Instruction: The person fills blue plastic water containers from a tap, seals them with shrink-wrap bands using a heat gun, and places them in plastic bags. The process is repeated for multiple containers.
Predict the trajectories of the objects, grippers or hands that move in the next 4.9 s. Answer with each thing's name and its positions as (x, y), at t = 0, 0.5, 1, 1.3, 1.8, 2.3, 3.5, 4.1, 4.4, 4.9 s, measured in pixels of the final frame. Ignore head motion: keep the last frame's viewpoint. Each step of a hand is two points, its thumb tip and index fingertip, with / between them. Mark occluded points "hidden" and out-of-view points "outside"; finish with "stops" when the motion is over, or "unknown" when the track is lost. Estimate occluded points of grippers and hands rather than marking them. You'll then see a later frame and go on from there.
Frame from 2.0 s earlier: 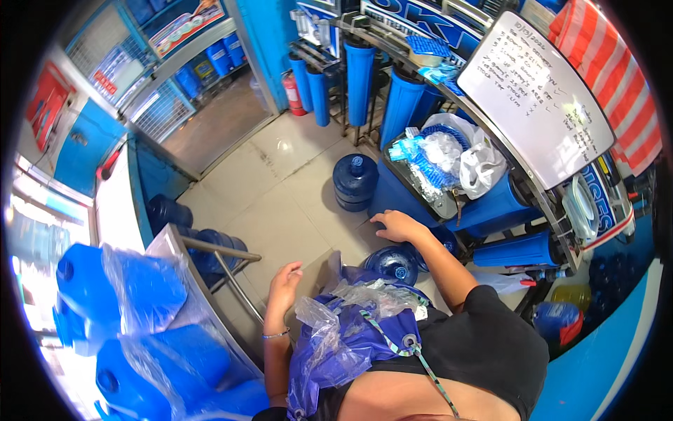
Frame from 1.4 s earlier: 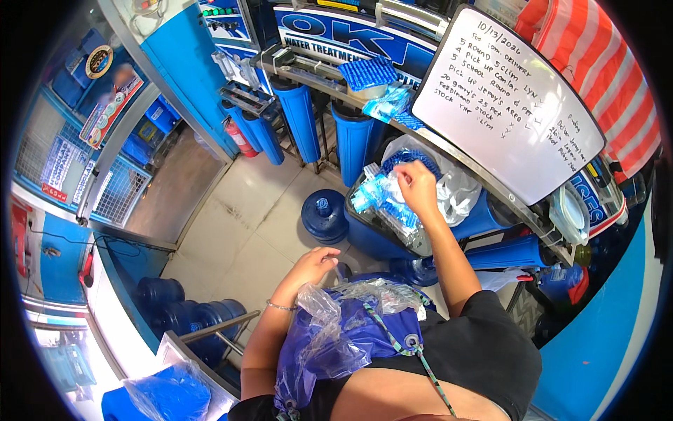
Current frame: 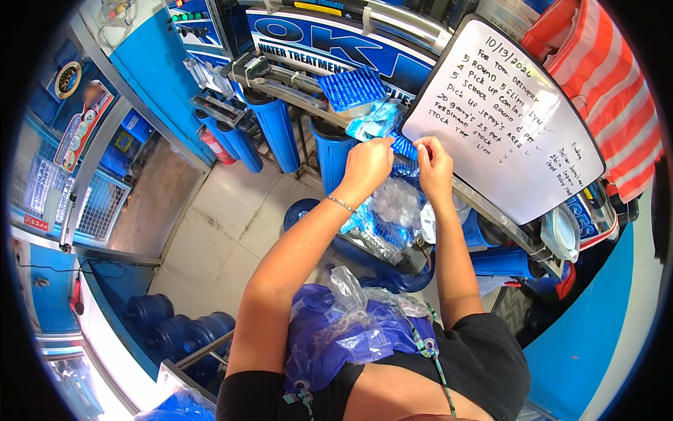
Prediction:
red and black heat gun: (76, 297) (76, 297) (76, 297) (76, 297) (76, 297) (76, 297) (91, 313) hidden hidden hidden
blue printed shrink band: (404, 146) (407, 153) (404, 151) (303, 192) (142, 304) (123, 344) (124, 406) hidden hidden hidden
blue printed shrink band: hidden hidden (417, 173) (330, 203) (145, 278) (116, 296) hidden hidden hidden hidden
left hand: (393, 151)/(393, 140) (402, 155)/(398, 148) (382, 155)/(386, 149) (294, 207)/(287, 186) (142, 306)/(143, 305) (124, 343)/(125, 343) (138, 412)/(141, 417) unknown
right hand: (419, 146)/(417, 146) (409, 162)/(413, 154) (422, 153)/(420, 154) (322, 181)/(322, 182) (139, 276)/(133, 272) (114, 298)/(113, 304) (99, 311)/(101, 313) unknown

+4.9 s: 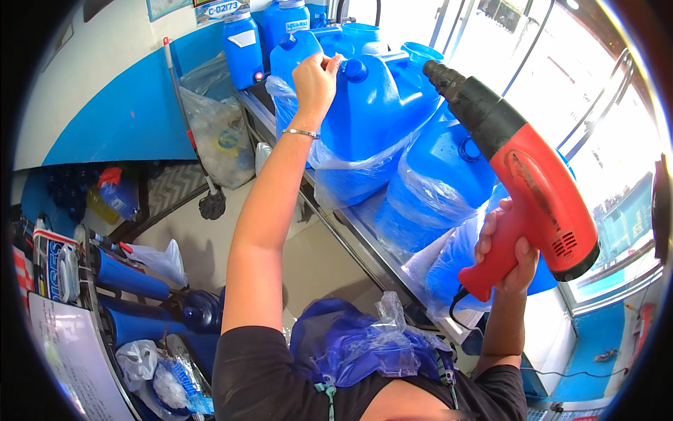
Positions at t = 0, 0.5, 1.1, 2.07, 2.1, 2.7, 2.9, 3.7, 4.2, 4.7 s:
red and black heat gun: (531, 179) (492, 116) (487, 114) (455, 113) (452, 115) (443, 102) (452, 101) (469, 53) (460, 53) (455, 77)
blue printed shrink band: (339, 65) (364, 62) (366, 63) (366, 65) (366, 66) (373, 60) (373, 59) (346, 44) stops
left hand: (343, 56)/(330, 66) (363, 66)/(363, 59) (377, 77)/(374, 60) (377, 80)/(367, 48) (376, 80)/(367, 48) (383, 76)/(371, 43) (382, 76)/(374, 40) (313, 65)/(321, 51) (378, 162)/(394, 155) (444, 149)/(475, 136)
right hand: (527, 239)/(504, 198) (501, 170)/(477, 145) (477, 171)/(471, 148) (444, 174)/(458, 149) (438, 177)/(454, 152) (432, 172)/(443, 140) (436, 171)/(449, 139) (435, 76)/(464, 89) (443, 88)/(457, 96) (460, 117)/(469, 120)

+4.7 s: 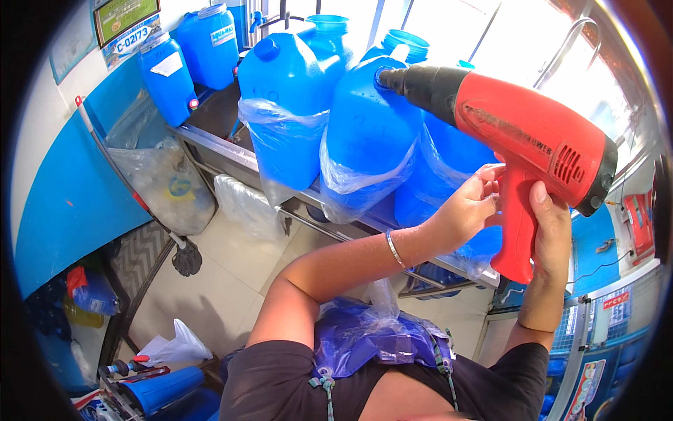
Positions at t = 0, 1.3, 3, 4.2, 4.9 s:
red and black heat gun: (515, 128) (414, 57) (412, 52) (338, 16) (345, 2)
blue printed shrink band: hidden (224, 58) (264, 47) hidden (263, 48)
left hand: (507, 192)/(516, 167) (234, 53)/(225, 53) (283, 53)/(261, 50) (269, 63)/(242, 38) (275, 58)/(243, 36)
right hand: (538, 182)/(520, 162) (439, 81)/(405, 89) (422, 90)/(407, 78) (328, 35)/(344, 42) (335, 12)/(351, 21)

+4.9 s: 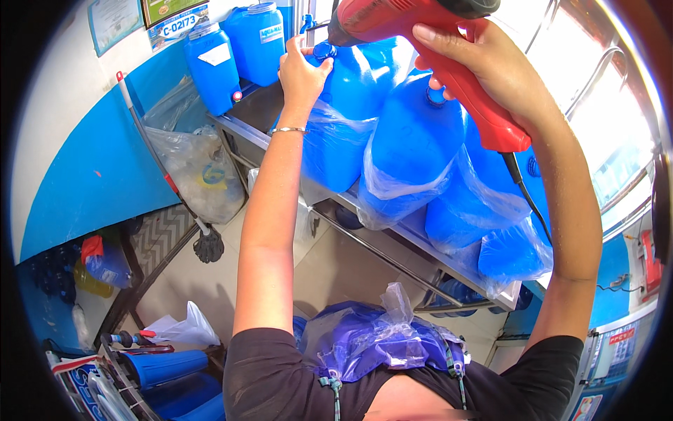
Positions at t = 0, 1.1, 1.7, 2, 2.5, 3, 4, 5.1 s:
red and black heat gun: (415, 23) (427, 30) (498, 34) (617, 157) (615, 281) (572, 298) (578, 281) (585, 283)
left hand: (330, 62)/(301, 37) (228, 100)/(195, 77) (305, 148)/(288, 124) (434, 228)/(436, 219) (522, 322)/(528, 305) (536, 310)/(537, 302) (554, 314)/(549, 305) (509, 320)/(504, 307)
right hand: (411, 32)/(415, 40) (393, 53)/(396, 40) (409, 55)/(408, 51) (547, 121)/(526, 104) (611, 295)/(599, 283) (562, 312)/(570, 305) (575, 292)/(580, 284) (575, 234)/(590, 215)

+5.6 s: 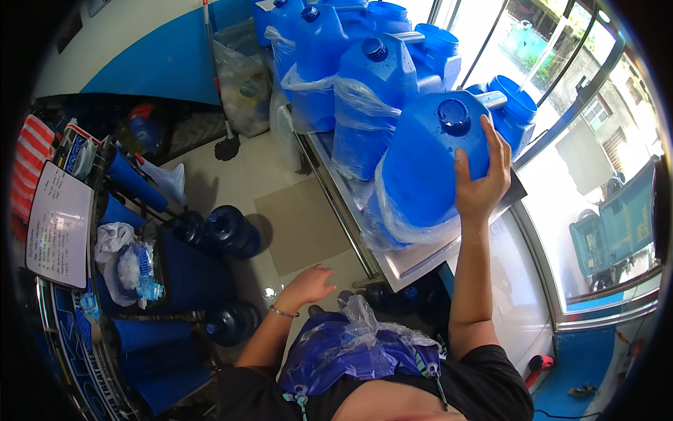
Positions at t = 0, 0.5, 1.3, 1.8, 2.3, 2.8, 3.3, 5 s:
blue water container in plastic bag: (436, 158) (453, 156) (471, 155) (473, 155) (472, 154) (472, 152) (472, 151) hidden
tap valve with blue handle: (502, 156) (502, 156) (502, 156) (498, 148) (500, 149) (501, 156) (504, 156) (518, 160)
left hand: (335, 286)/(336, 271) (355, 152)/(358, 136) (485, 148)/(480, 110) (478, 146)/(478, 110) stops
right hand: (458, 149)/(484, 120) (448, 153)/(479, 122) (520, 153)/(529, 140) (491, 148)/(489, 149) (489, 149)/(488, 151) (486, 159)/(490, 150) stops

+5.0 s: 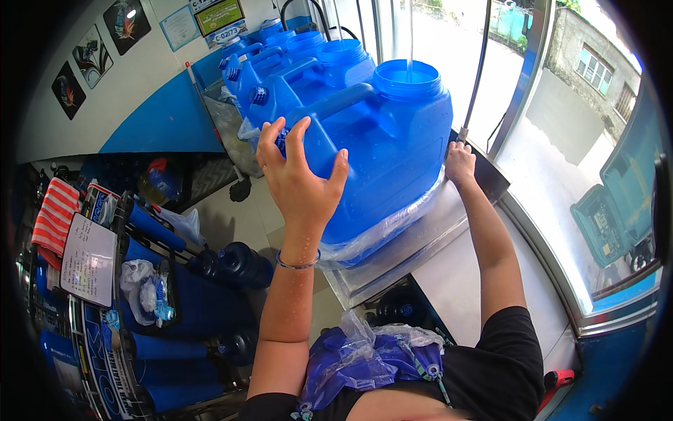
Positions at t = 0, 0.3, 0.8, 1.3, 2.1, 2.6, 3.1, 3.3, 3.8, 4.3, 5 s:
right hand: (452, 155)/(454, 149) (452, 157)/(455, 148) (453, 155)/(455, 147) (443, 217)/(444, 212) (437, 226)/(436, 223) stops

